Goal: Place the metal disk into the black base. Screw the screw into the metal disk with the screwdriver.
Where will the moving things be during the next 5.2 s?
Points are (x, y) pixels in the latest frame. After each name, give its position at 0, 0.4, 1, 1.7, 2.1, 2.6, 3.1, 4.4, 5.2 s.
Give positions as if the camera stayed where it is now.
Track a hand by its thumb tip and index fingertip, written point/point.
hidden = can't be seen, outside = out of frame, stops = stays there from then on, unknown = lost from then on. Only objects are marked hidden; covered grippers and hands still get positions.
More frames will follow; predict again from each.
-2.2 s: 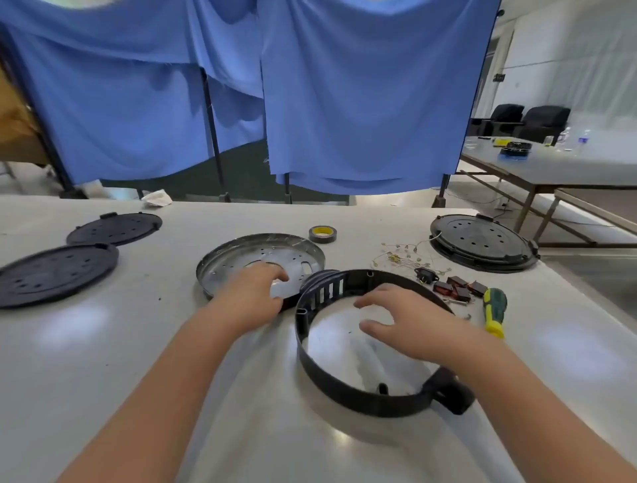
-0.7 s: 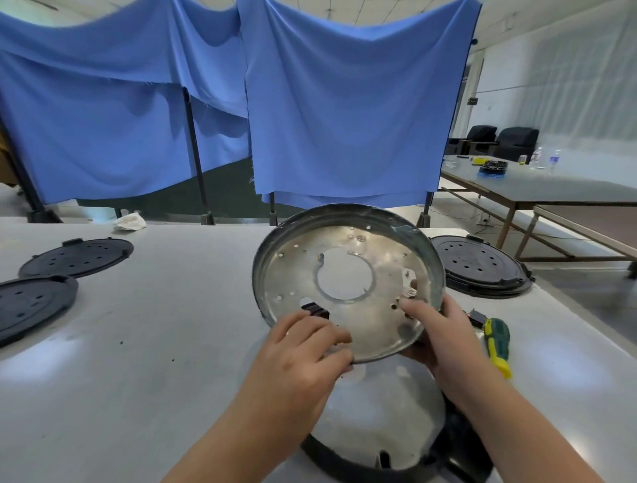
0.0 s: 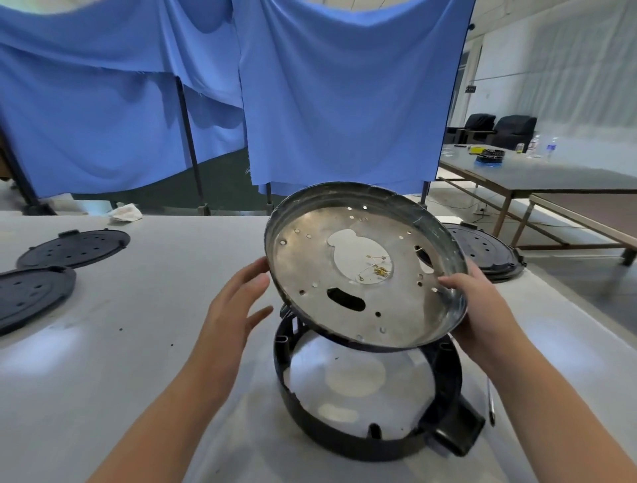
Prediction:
metal disk with holes: (365, 266) (369, 270) (376, 314) (371, 345) (371, 346) (372, 348) (372, 348) (363, 345) (363, 345)
left hand: (265, 277)/(278, 257) (274, 294)/(292, 282) (272, 291)/(261, 342) (271, 316)/(246, 342) (275, 316)/(251, 352) (275, 306)/(259, 360) (273, 309)/(259, 359) (363, 378)/(358, 365) (392, 460)/(356, 411)
right hand: (435, 282)/(429, 250) (450, 249)/(448, 221) (454, 275)/(452, 277) (455, 323)/(445, 321) (455, 326)/(444, 322) (452, 327)/(444, 327) (450, 306)/(443, 328) (476, 333)/(473, 331) (468, 332)/(454, 322)

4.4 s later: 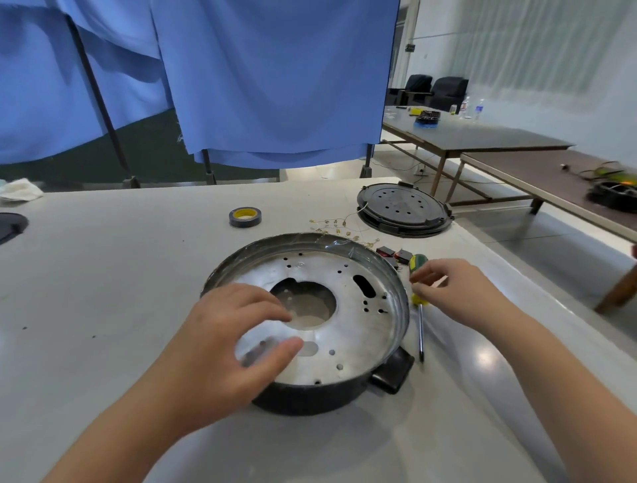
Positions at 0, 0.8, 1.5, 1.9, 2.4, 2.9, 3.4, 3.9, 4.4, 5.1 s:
silver screw: hidden hidden (327, 320) (321, 368) (317, 372) (316, 377) hidden hidden hidden (316, 379)
left hand: (300, 341)/(298, 328) (329, 412)/(297, 372) (317, 363)/(295, 372) (284, 343)/(285, 372) (283, 347)/(287, 370) (278, 352)/(295, 370) (275, 354)/(295, 371) (276, 354)/(288, 374) (276, 355)/(289, 371) (287, 341)/(263, 368)
right hand: (410, 284)/(407, 282) (403, 284)/(392, 276) (343, 306)/(330, 309) (321, 348)/(313, 356) (308, 354)/(304, 360) (305, 365)/(310, 367) (295, 377)/(311, 378) (295, 387)/(314, 368) (295, 387)/(319, 356) (411, 267)/(427, 255)

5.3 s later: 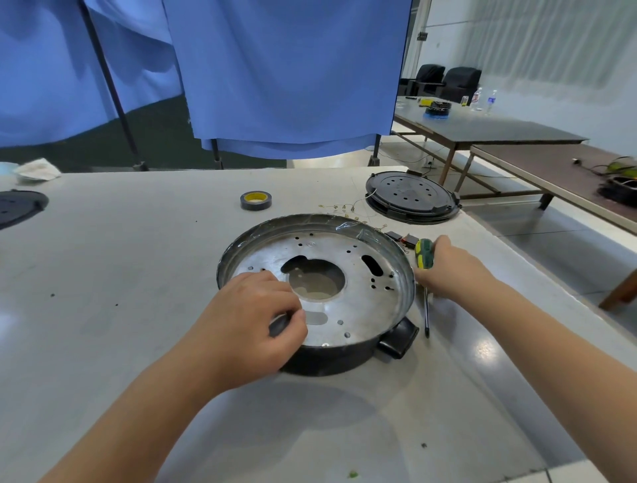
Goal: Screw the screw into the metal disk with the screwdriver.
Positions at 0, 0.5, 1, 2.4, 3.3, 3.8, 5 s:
green and yellow screwdriver: (425, 264) (439, 214) (332, 221) (326, 226) (349, 244) (351, 246) (339, 247)
left hand: (301, 310)/(280, 332) (298, 311)/(287, 334) (297, 312)/(292, 332) (303, 315)/(309, 325) (332, 306)/(342, 301) (345, 311)/(335, 307) (330, 307)/(346, 304)
right hand: (411, 270)/(435, 257) (432, 208)/(449, 192) (337, 219)/(354, 191) (284, 271)/(316, 248) (336, 236)/(306, 196) (295, 246)/(327, 204) (330, 250)/(302, 210)

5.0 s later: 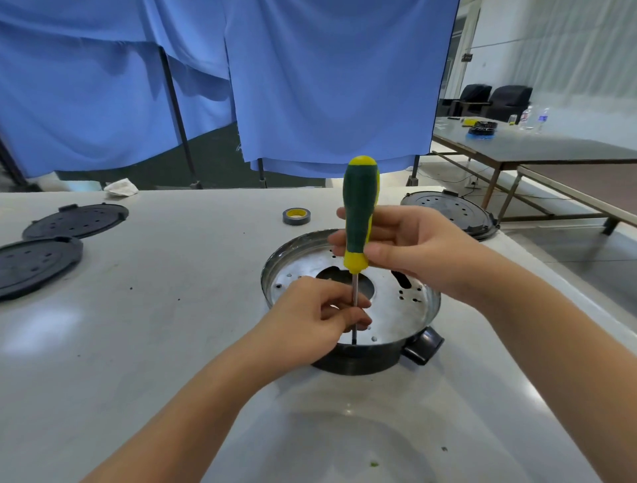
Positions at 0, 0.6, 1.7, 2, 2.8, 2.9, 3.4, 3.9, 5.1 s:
green and yellow screwdriver: (357, 241) (363, 242) (368, 240) (355, 241) (359, 242) (364, 242) (377, 241) (375, 240) (366, 240)
left hand: (358, 310)/(373, 307) (360, 308)/(371, 303) (372, 311)/(360, 305) (358, 306)/(368, 302) (366, 306)/(372, 306) (363, 305)/(372, 300) (367, 301)/(382, 295) (373, 304)/(378, 294) (387, 356)/(366, 322)
right hand: (359, 257)/(336, 222) (349, 247)/(335, 217) (332, 266)/(355, 233) (356, 254)/(337, 225) (355, 249)/(339, 218) (351, 253)/(345, 221) (367, 226)/(349, 202) (333, 253)/(364, 217) (361, 170)/(332, 190)

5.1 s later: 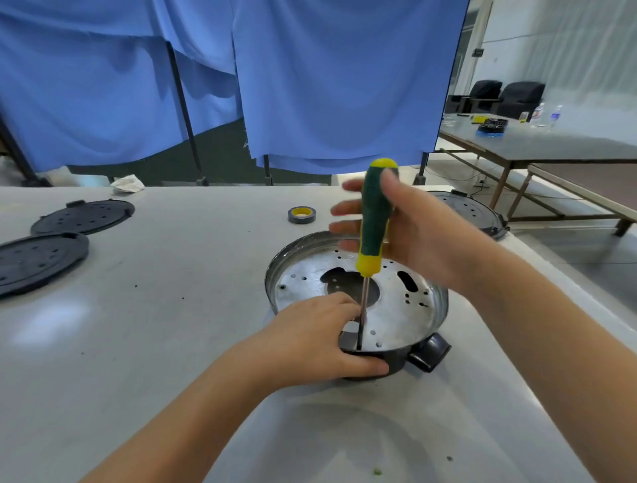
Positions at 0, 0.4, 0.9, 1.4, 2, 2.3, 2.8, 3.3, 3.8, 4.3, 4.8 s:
metal disk with holes: (356, 291) (356, 291) (356, 291) (356, 291) (356, 291) (356, 291) (345, 296) (337, 300) (339, 301) (323, 292) (328, 290)
black ring-shaped base: (383, 359) (383, 359) (383, 359) (383, 359) (383, 359) (383, 359) (395, 360) (296, 370) (376, 376) (238, 318) (246, 324)
green and yellow screwdriver: hidden hidden hidden hidden hidden hidden (407, 242) (462, 220) (475, 281) (428, 258) (424, 258)
left hand: (392, 363)/(371, 326) (391, 364)/(369, 324) (392, 363)/(374, 319) (392, 363)/(373, 321) (389, 363)/(374, 320) (390, 363)/(375, 319) (397, 364)/(364, 326) (422, 343)/(368, 326) (375, 381)/(373, 314) (381, 352)/(359, 302) (397, 338)/(364, 306)
right hand: (369, 172)/(338, 192) (349, 165)/(328, 184) (333, 173)/(352, 190) (313, 203)/(379, 196) (342, 192)/(379, 193) (339, 196)/(379, 202) (377, 188)/(403, 194) (484, 182)/(471, 190) (423, 254)/(434, 263) (429, 277)/(422, 269) (409, 277)/(418, 268)

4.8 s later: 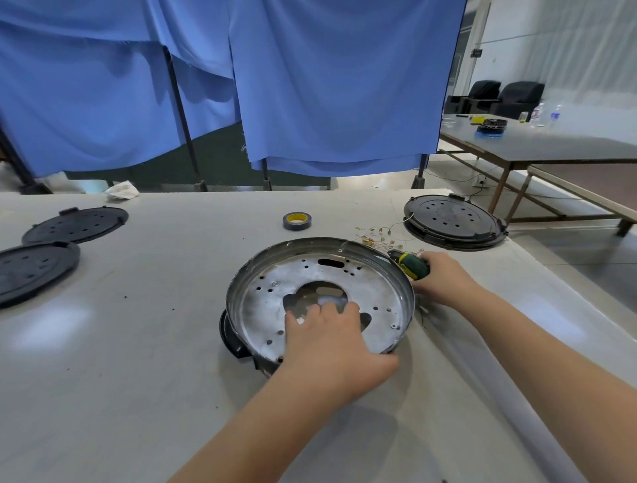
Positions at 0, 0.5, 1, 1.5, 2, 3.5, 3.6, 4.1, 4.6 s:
metal disk with holes: (320, 302) (319, 302) (320, 302) (320, 304) (342, 306) stops
black ring-shaped base: (235, 340) (236, 340) (237, 341) (324, 381) (364, 384) (355, 383) stops
green and yellow screwdriver: (418, 269) (440, 288) (450, 306) (464, 335) (464, 335) hidden hidden hidden hidden
silver screw: hidden hidden hidden (411, 251) (339, 344) hidden hidden hidden hidden
left hand: (391, 353)/(358, 317) (394, 348)/(358, 316) (395, 352)/(359, 313) (294, 380)/(314, 314) (355, 379)/(347, 333) (346, 384)/(351, 329) (346, 385)/(350, 331) (347, 384)/(348, 326) (345, 386)/(349, 335)
right hand: (405, 285)/(415, 276) (429, 284)/(442, 283) (420, 283)/(415, 281) (412, 249)/(412, 248) (344, 338)/(344, 338) (333, 363)/(334, 367) (331, 366)/(335, 368) (330, 362)/(343, 365) (337, 363)/(338, 368)

